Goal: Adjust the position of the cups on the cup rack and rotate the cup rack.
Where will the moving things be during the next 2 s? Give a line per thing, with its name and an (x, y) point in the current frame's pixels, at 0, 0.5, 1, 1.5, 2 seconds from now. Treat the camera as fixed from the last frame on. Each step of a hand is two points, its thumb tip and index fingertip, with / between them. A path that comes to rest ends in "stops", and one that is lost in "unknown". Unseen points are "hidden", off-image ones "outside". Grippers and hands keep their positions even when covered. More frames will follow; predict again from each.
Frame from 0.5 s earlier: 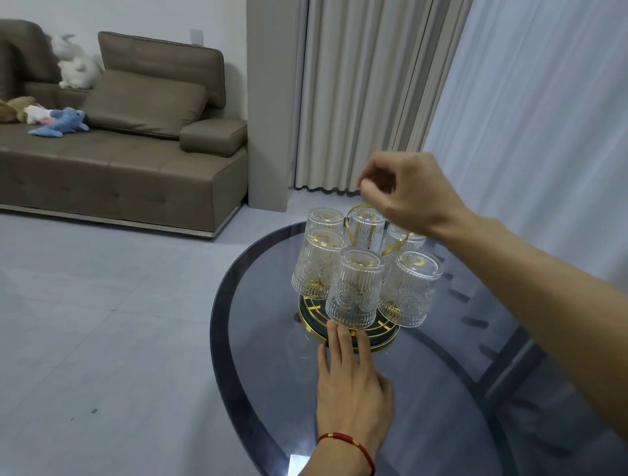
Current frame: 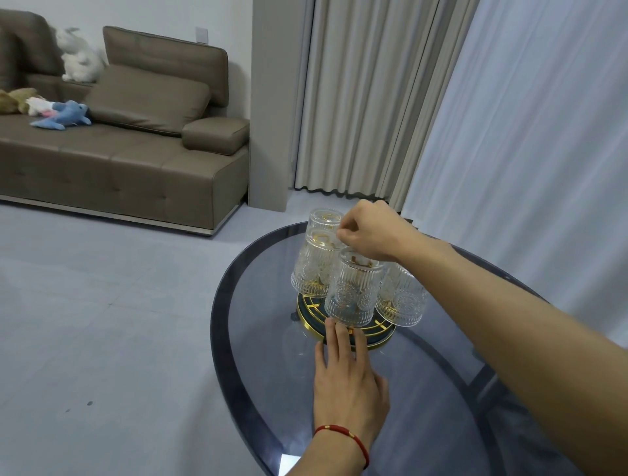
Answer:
right hand: (344, 229)/(345, 244) (342, 230)/(332, 235) (345, 241)/(347, 233) (348, 289)/(353, 245) (343, 294)/(349, 244)

